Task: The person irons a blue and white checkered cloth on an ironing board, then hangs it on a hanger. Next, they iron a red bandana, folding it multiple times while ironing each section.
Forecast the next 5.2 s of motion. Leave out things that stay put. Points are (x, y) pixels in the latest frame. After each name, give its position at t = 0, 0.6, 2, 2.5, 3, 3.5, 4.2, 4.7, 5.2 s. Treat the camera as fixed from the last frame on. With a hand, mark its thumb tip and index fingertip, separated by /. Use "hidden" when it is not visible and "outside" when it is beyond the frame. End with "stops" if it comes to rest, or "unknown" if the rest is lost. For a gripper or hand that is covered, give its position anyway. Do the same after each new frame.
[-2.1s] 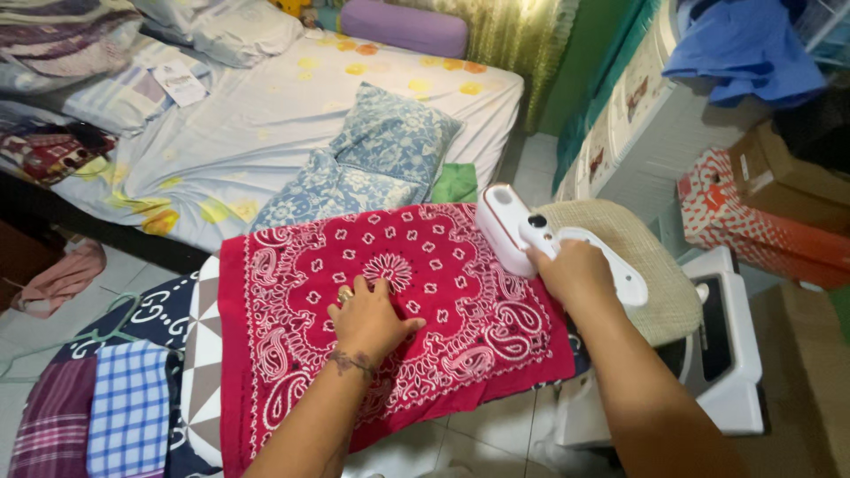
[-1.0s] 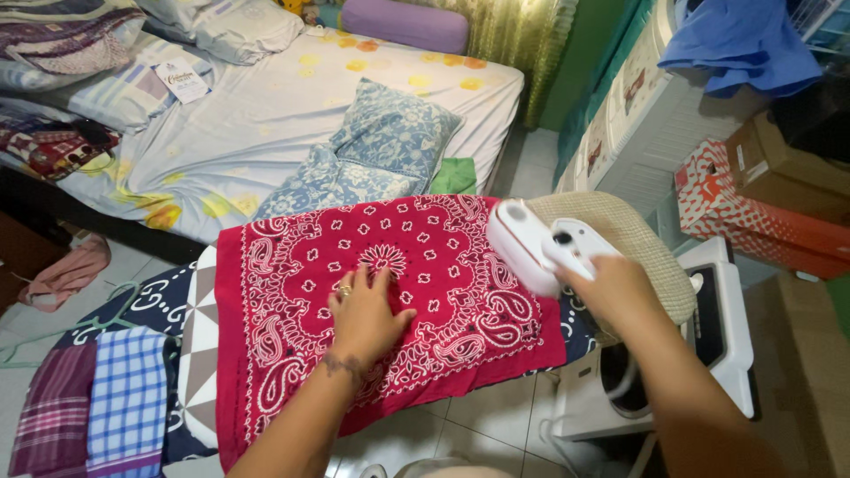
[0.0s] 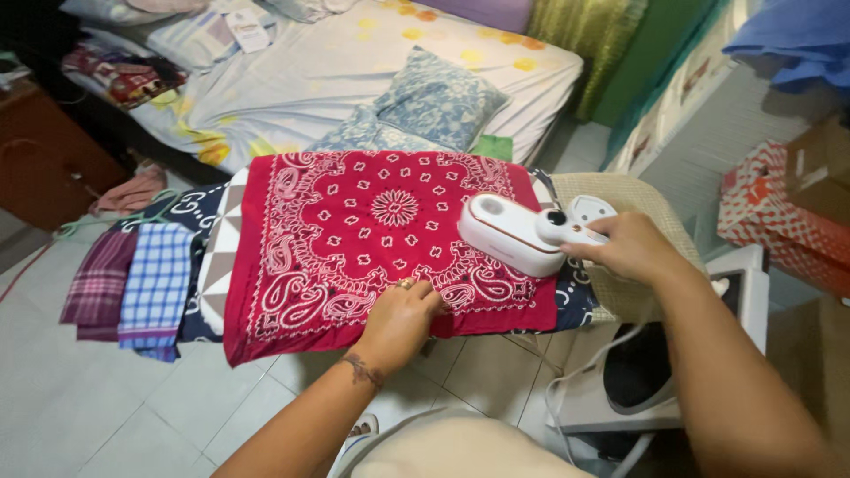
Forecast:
red paisley bandana: (393, 223) (388, 225) (375, 218) (386, 213) (390, 218) (385, 219) (384, 218) (389, 214) (354, 206)
white handheld steam iron: (518, 235) (485, 236) (430, 198) (280, 194) (442, 159) (508, 199) (524, 188) (530, 176) (528, 181)
left hand: (433, 314)/(436, 309) (245, 272)/(199, 275) (225, 269)/(209, 291) (209, 280)/(218, 288) (240, 252)/(218, 265) (236, 236)/(220, 243) (256, 189)/(239, 202) (255, 151)/(249, 162) (219, 150)/(209, 162)
right hand: (568, 255)/(587, 241) (533, 245)/(545, 228) (487, 212)/(497, 199) (331, 221)/(338, 192) (470, 190)/(491, 174) (538, 239)/(567, 225) (552, 230)/(581, 217) (559, 217)/(591, 209) (559, 223)/(588, 221)

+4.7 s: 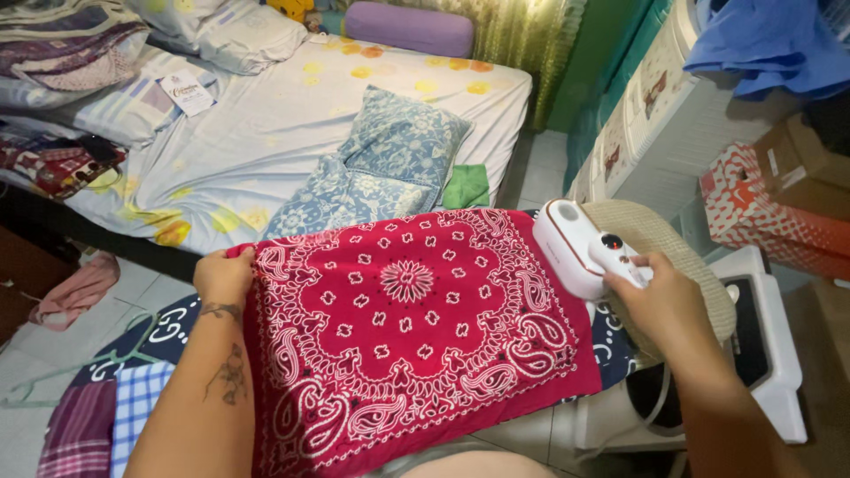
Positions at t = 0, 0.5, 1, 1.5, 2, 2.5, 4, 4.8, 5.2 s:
red paisley bandana: (406, 285) (364, 281) (371, 286) (372, 277) (386, 279) (384, 281) (376, 290) (386, 305) (397, 299)
white handheld steam iron: (582, 250) (580, 255) (567, 259) (552, 238) (552, 238) (576, 260) (487, 269) (513, 306) (594, 337)
left hand: (252, 249)/(246, 261) (209, 254)/(200, 267) (239, 285)/(238, 289) (233, 264)/(240, 266) (229, 266)/(226, 276) (234, 287)/(220, 300) (431, 375)/(412, 360) (443, 398)/(453, 394) (316, 392)/(300, 386)
right hand: (608, 278)/(637, 262) (611, 286)/(637, 275) (582, 271)/(611, 248) (478, 199)/(477, 205) (571, 213)/(609, 223) (610, 294)/(638, 301) (519, 280)/(542, 277) (540, 301)/(549, 283) (623, 323)/(629, 303)

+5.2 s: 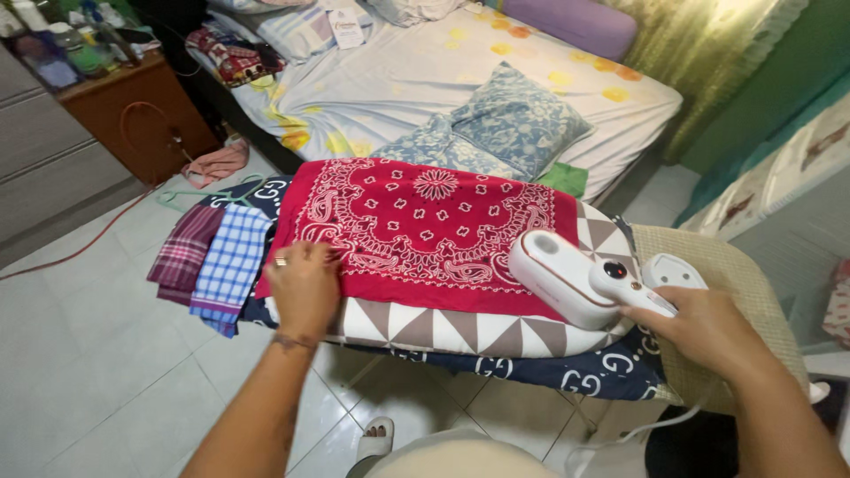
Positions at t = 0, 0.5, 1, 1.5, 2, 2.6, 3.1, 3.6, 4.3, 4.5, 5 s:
red paisley bandana: (430, 218) (417, 218) (423, 216) (422, 218) (415, 213) (415, 204) (417, 203) (419, 200) (418, 213) stops
white handheld steam iron: (575, 280) (566, 253) (474, 265) (419, 268) (382, 265) (261, 259) (317, 239) (311, 210) (516, 219) (552, 250) (562, 231)
left hand: (339, 262)/(328, 251) (279, 255)/(251, 257) (252, 251)/(254, 267) (247, 260)/(246, 275) (235, 270)/(238, 282) (228, 294)/(219, 290) (232, 291)/(201, 305) (234, 295)/(213, 298) (341, 237)/(334, 224) stops
right hand: (627, 312)/(645, 303) (613, 285)/(637, 284) (544, 282)/(554, 263) (496, 278)/(503, 262) (473, 275)/(480, 255) (359, 269)/(372, 250) (409, 253)/(423, 232) (384, 238)/(410, 229) (556, 267)/(584, 282) (586, 306)/(609, 326) (588, 281)/(614, 298)

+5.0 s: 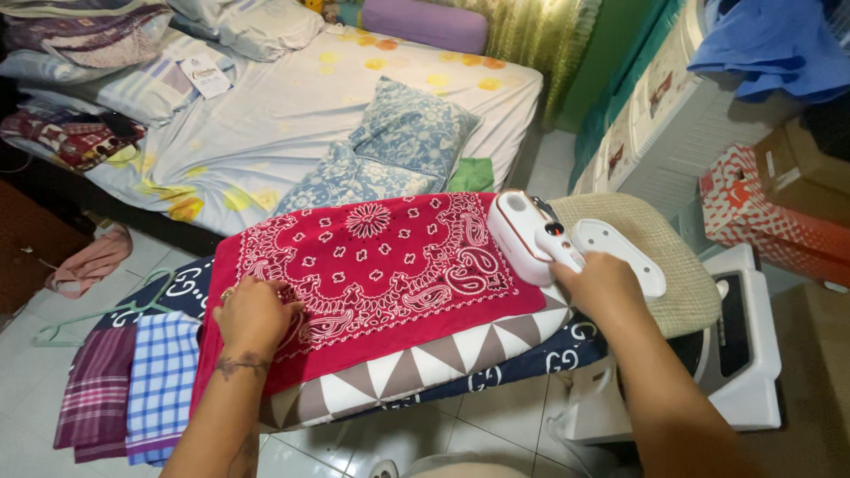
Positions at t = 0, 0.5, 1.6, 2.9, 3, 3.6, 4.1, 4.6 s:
red paisley bandana: (371, 256) (367, 255) (369, 259) (386, 251) (386, 248) (408, 146) (387, 206) (401, 259)
white handheld steam iron: (531, 238) (580, 282) (656, 239) (617, 282) stops
left hand: (303, 307)/(287, 287) (299, 305)/(282, 285) (243, 347)/(217, 339) (207, 263)/(219, 253) (185, 263)/(199, 251) outside (181, 98)/(176, 85) (247, 324)/(238, 313)
right hand: (552, 267)/(577, 275) (619, 286)/(627, 329) (686, 238)/(703, 285) (579, 227)/(577, 216) (602, 216)/(592, 200) outside (544, 79)/(536, 74) (569, 269)/(561, 257)

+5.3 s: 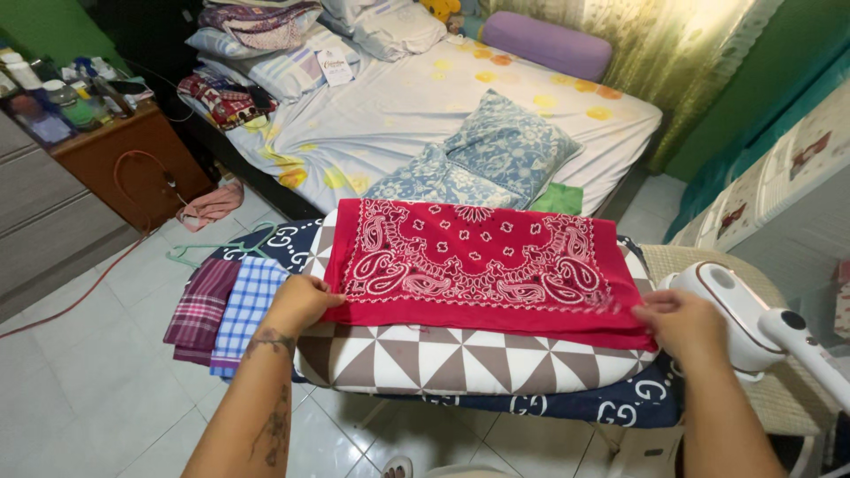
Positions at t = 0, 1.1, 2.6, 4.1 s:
red paisley bandana: (474, 263) (484, 240) (484, 274) (475, 280)
left hand: (344, 301)/(327, 300) (310, 233)/(301, 251) (328, 303)/(316, 308) (352, 207)/(337, 213)
right hand: (637, 312)/(650, 301) (696, 260)/(687, 265) (674, 318)/(682, 308) (605, 215)/(620, 210)

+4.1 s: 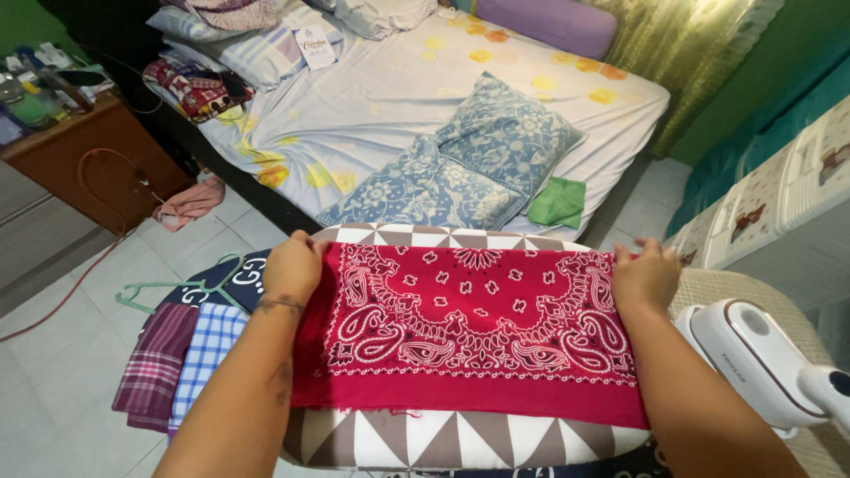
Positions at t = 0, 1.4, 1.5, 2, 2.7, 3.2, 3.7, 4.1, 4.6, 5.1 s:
red paisley bandana: (471, 325) (475, 340) (480, 334) (468, 322) (478, 327) (477, 345) (475, 347) (481, 349) (484, 366) (486, 333)
white handheld steam iron: (768, 365) (768, 365) (768, 365) (768, 365) (772, 365) (796, 378) outside outside (758, 376) (661, 311)
left hand: (326, 241)/(310, 246) (381, 331)/(395, 302) (452, 325)/(465, 289) (380, 268)/(357, 237) (451, 298)/(436, 262) (587, 389)/(574, 339) (670, 429)/(668, 419) (699, 428)/(690, 419) (571, 447)/(605, 415) (327, 355)/(281, 344)
right hand: (622, 246)/(639, 240) (589, 364)/(592, 339) (517, 341)/(511, 313) (569, 286)/(598, 253) (848, 407)/outside (845, 407)/outside outside outside (809, 454)/(840, 432) (684, 351)/(715, 328)

